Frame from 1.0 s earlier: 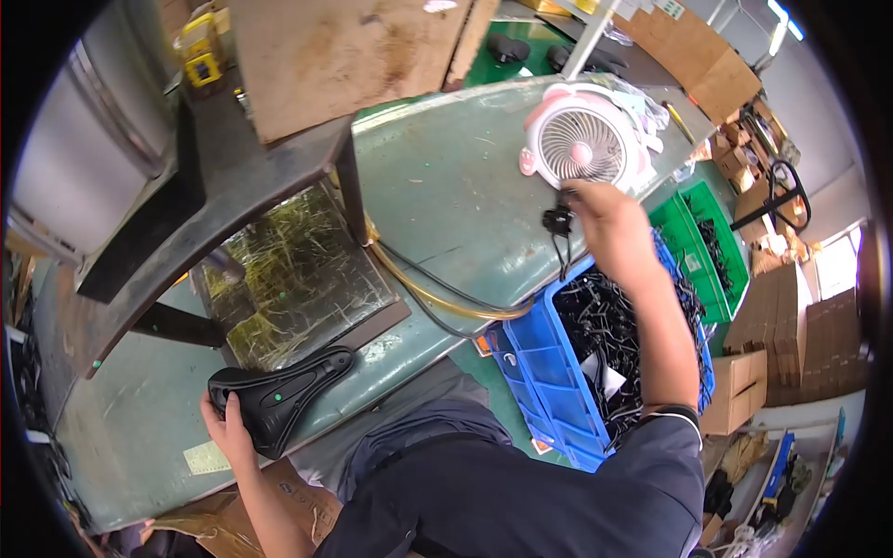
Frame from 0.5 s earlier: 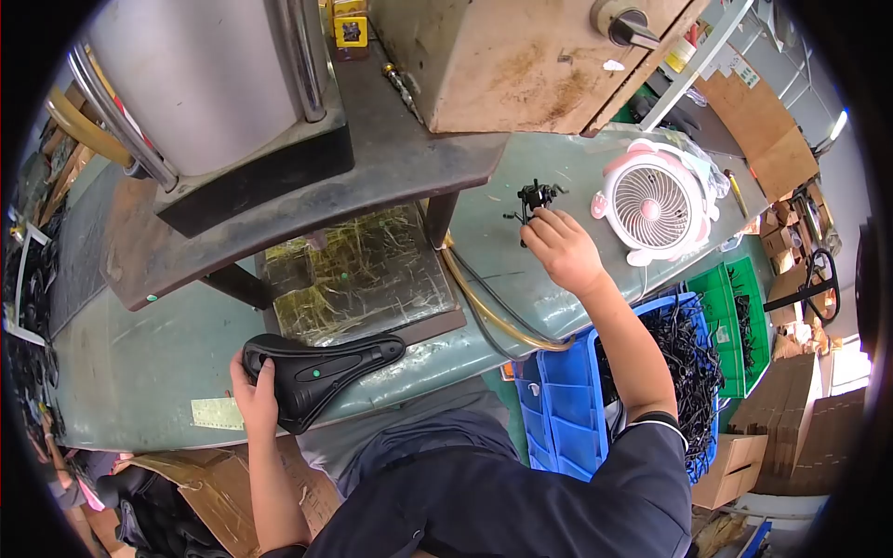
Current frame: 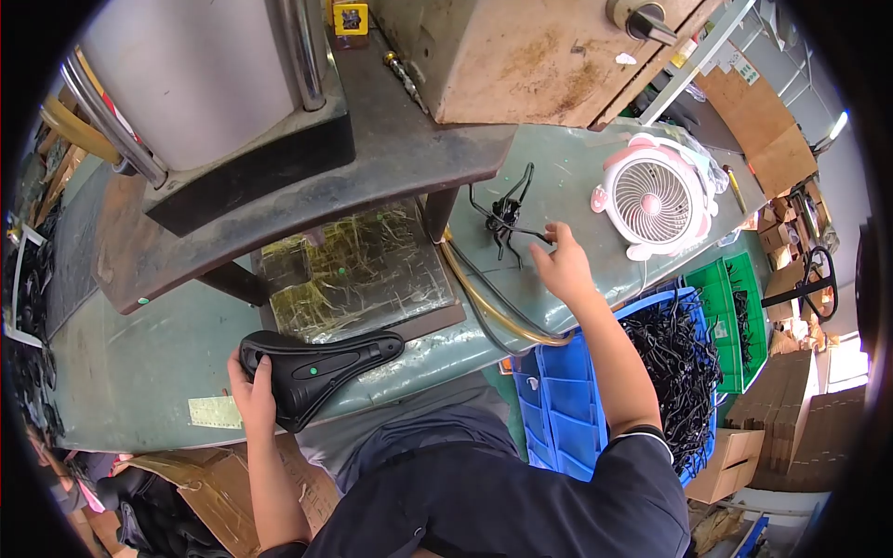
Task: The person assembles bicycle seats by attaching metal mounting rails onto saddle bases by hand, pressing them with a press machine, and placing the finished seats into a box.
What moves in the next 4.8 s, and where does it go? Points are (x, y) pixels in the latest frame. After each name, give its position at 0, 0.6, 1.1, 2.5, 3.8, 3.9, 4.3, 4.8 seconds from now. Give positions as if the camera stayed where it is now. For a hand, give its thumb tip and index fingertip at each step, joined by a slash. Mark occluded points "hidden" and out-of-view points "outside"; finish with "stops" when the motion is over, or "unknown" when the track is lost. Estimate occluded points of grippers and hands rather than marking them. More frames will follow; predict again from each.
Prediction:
black bicycle saddle: (313, 370) (314, 369) (322, 369) (372, 373) (346, 293) (343, 283) (341, 267) (352, 296)
black metal mounting rail with clamp: (507, 216) (552, 159) (550, 281) (389, 385) (343, 269) (340, 264) (339, 249) hidden
black metal mounting rail with clamp: (500, 220) (518, 233) stops
left hand: (263, 359)/(249, 345) (263, 359)/(249, 345) (272, 362)/(255, 344) (310, 354)/(314, 342) (345, 313)/(335, 315) (343, 302)/(333, 307) (331, 279)/(320, 280) (327, 312)/(306, 283)
right hand: (541, 245)/(541, 244) (579, 189)/(564, 201) (581, 287)/(578, 291) (401, 403)/(382, 367) (370, 303)/(371, 265) (367, 291)/(368, 260) (351, 269)/(370, 229) (401, 287)/(388, 256)

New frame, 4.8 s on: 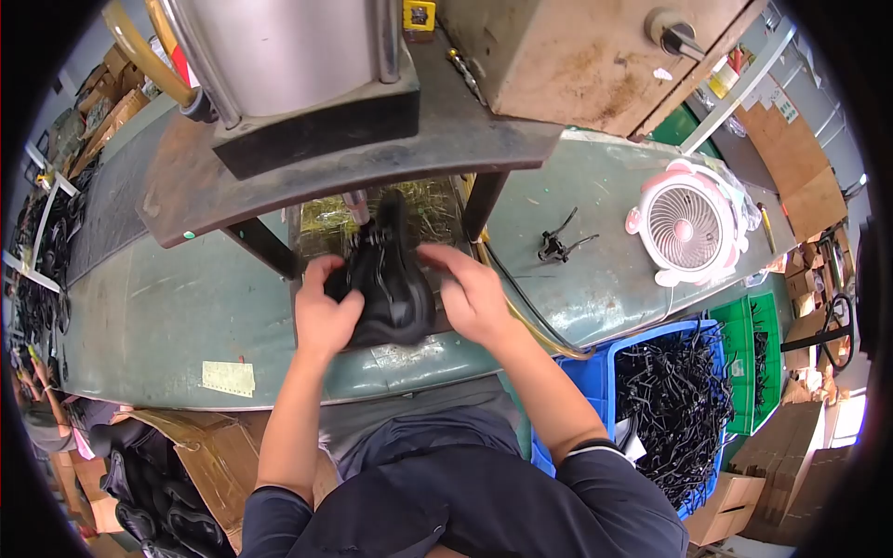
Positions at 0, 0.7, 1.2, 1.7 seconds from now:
left hand: (359, 293)/(343, 262) (229, 359)/(230, 347) (187, 479)/(170, 489) (160, 471)/(139, 472)
right hand: (436, 275)/(428, 244) (573, 152)/(561, 153) (574, 225)/(567, 204) (571, 275)/(580, 233)

